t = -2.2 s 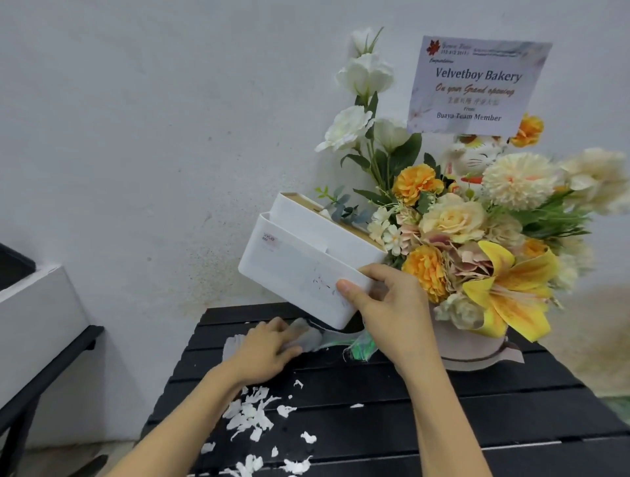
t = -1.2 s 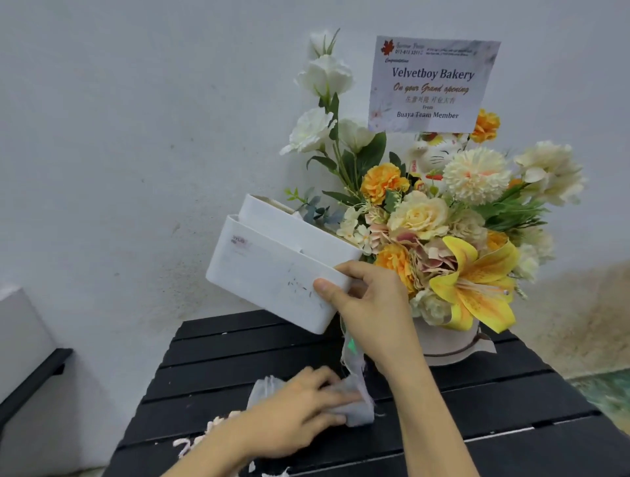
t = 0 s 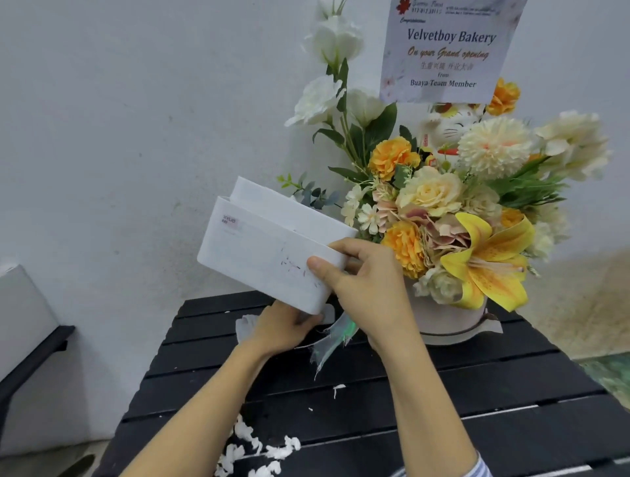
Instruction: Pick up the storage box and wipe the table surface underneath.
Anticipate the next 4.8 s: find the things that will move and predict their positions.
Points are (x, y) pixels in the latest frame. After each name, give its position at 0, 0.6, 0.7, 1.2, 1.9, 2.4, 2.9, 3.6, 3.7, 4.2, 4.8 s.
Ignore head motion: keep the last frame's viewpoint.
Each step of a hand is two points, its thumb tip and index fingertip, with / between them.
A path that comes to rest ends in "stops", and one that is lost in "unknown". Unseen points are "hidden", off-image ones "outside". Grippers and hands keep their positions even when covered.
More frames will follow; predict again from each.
white storage box with wooden lid: (276, 246) (282, 244) (283, 245) (288, 246) (285, 254) (285, 254) (284, 239) (275, 233) (274, 236) (266, 245) (262, 282)
gray cloth: (276, 325) (320, 370) (314, 381) (241, 432) (241, 432) (241, 432) (241, 432) (241, 432) (241, 432) (200, 318) (197, 352)
left hand: (321, 313)/(323, 314) (338, 361)/(352, 348) (345, 378)/(362, 361) (331, 379)/(341, 376) (314, 376)/(331, 370) (320, 362)/(346, 351) (342, 328)/(315, 301) (289, 321)/(281, 324) (281, 360)/(271, 355) (208, 325)/(206, 288) (202, 350)/(221, 327)
right hand: (308, 258)/(313, 252) (313, 254)/(318, 250) (314, 255)/(317, 252) (317, 255)/(324, 250) (315, 259)/(318, 253) (316, 258)/(321, 253) (317, 249)/(322, 241) (310, 246)/(319, 237) (308, 247)/(319, 239) (303, 254)/(312, 244) (294, 288)/(298, 280)

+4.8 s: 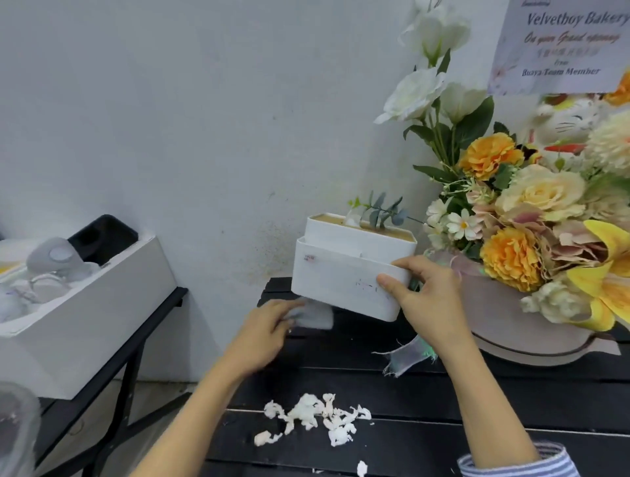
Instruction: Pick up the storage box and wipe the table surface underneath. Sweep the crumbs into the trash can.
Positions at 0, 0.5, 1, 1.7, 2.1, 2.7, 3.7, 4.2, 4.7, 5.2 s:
white storage box with wooden lid: (352, 266) (368, 272) (358, 289) (353, 291) (355, 291) (321, 290) (310, 293) stops
gray cloth: (300, 317) (325, 358) (287, 340) (257, 364) (312, 401) (242, 409) (390, 421) outside outside outside
white paper crumbs: (315, 417) (315, 417) (315, 417) (315, 417) (359, 440) (353, 460) outside outside stops
left hand: (290, 319)/(306, 301) (315, 359)/(333, 344) (306, 334)/(301, 321) (258, 358)/(256, 330) (332, 394)/(324, 362) (256, 396)/(254, 366) (378, 402)/(415, 402) (249, 457)/(253, 427) outside/(297, 443) outside/(310, 461)
right hand: (378, 274)/(382, 267) (391, 278)/(393, 270) (381, 301)/(382, 298) (399, 307)/(390, 289) (363, 320)/(392, 314) (366, 316)/(357, 307) (410, 310)/(401, 317) (469, 436)/(450, 438) outside outside

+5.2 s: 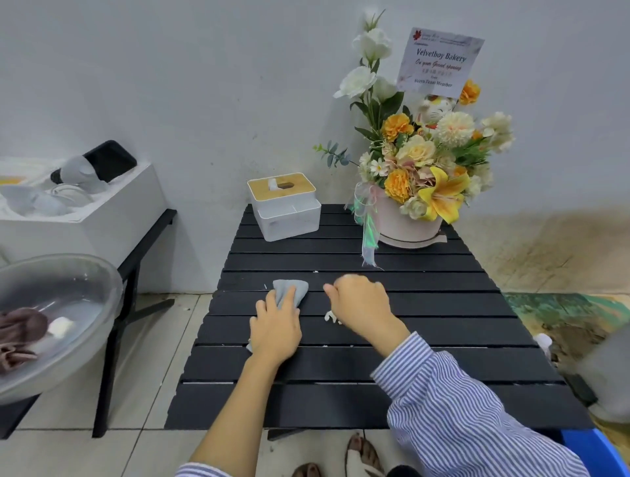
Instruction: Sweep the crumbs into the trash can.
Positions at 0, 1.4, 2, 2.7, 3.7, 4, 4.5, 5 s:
gray cloth: (283, 303) (280, 293) (323, 301) (330, 301) stops
left hand: (294, 305)/(289, 283) (280, 296)/(276, 276) (348, 281)/(353, 281) (334, 222)/(343, 202) (343, 231)/(351, 215) (341, 247)/(344, 236) (312, 264)/(302, 263) (325, 268)/(320, 264)
right hand: (329, 280)/(338, 288) (393, 222)/(401, 223) (372, 289)/(378, 282) (385, 295)/(391, 286) (381, 296)/(388, 289) stops

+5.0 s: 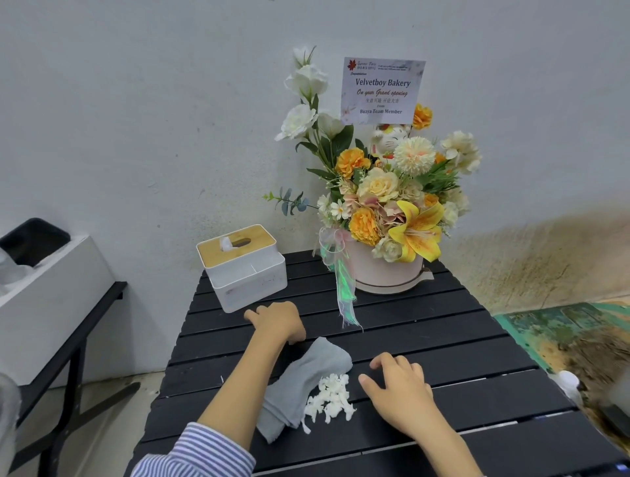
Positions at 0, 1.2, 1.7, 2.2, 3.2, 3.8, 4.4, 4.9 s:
gray cloth: (300, 384) (300, 384) (308, 377) (227, 376) (336, 386) (261, 381) (299, 410) (393, 395)
white paper crumbs: (330, 398) (330, 398) (330, 403) (329, 405) (345, 411) (352, 405) (352, 405) (422, 401)
left hand: (295, 335)/(288, 330) (262, 340)/(283, 305) (318, 370)/(319, 339) (233, 354)/(230, 336) (321, 384)/(345, 359) (267, 384)/(269, 355) (304, 415)/(304, 381) (405, 405)/(403, 365)
right hand: (360, 366)/(368, 358) (348, 382)/(357, 375) (353, 412)/(355, 408) (341, 458)/(354, 403) outside/(354, 405) (408, 434)/(381, 422) (512, 423)/(484, 395) (606, 471)/(579, 428)

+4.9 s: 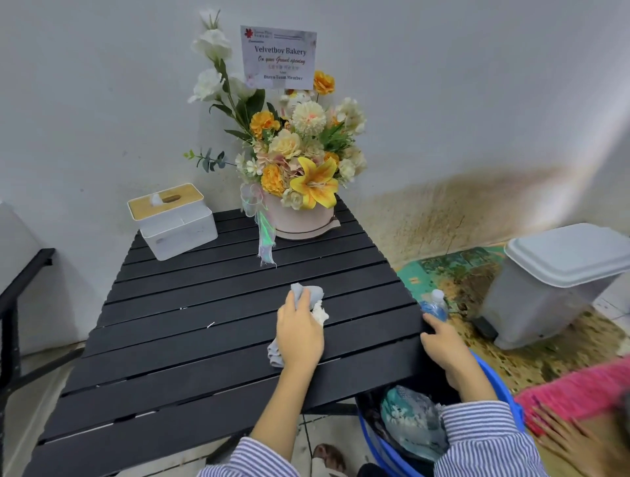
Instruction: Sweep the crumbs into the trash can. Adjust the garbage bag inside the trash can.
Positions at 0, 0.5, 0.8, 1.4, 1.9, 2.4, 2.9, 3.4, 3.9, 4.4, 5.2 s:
gray cloth: (299, 313) (309, 321) (365, 324) (390, 327) (408, 318) (422, 325) (435, 331) (392, 324) (394, 332) stops
white paper crumbs: (320, 314) (383, 332) (392, 325) (432, 340) (456, 404) hidden hidden hidden hidden hidden hidden
black garbage bag: (413, 418) (413, 418) (413, 418) (413, 418) (413, 418) (413, 418) (413, 418) (452, 410) (437, 402) (421, 401) (470, 398)
left hand: (302, 314)/(303, 287) (311, 315)/(317, 300) (370, 321)/(371, 298) (398, 322)/(398, 301) (413, 312)/(415, 292) (430, 321)/(434, 300) (446, 325)/(453, 305) (415, 315)/(415, 293) (441, 446)/(433, 440) unknown
right hand: (424, 335)/(419, 315) (475, 355)/(459, 332) (481, 361)/(460, 337) (493, 328)/(473, 304) (515, 349)/(496, 328) (485, 379)/(474, 371) (460, 430)/(459, 435) (515, 432)/(486, 412) (500, 432)/(485, 430) (434, 441)/(412, 428) (556, 401)/(548, 400)

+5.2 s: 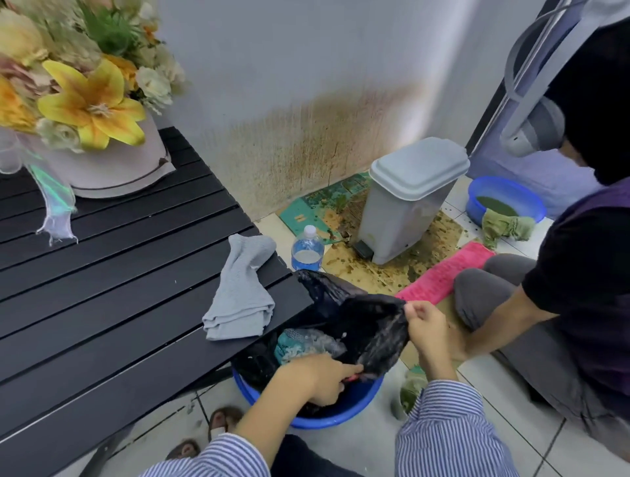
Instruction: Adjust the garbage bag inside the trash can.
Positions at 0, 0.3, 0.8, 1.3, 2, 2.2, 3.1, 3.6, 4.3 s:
black garbage bag: (330, 334) (318, 360) (313, 361) (315, 357) (321, 363) (317, 359) (318, 344) (319, 355) (310, 366)
left hand: (341, 382)/(364, 364) (312, 448)/(321, 417) (279, 456)/(298, 430) (273, 452)/(285, 441) (310, 353)/(334, 345) (332, 310)/(344, 290) (298, 301)/(298, 313) (242, 344)/(239, 344) (307, 400)/(305, 394)
right hand: (407, 306)/(401, 308) (398, 355)/(394, 349) (399, 371)/(394, 364) (403, 347)/(403, 337) (356, 326)/(366, 306) (358, 319)/(365, 298) (393, 327)/(399, 318) (383, 349)/(371, 343) (330, 394)/(329, 390)

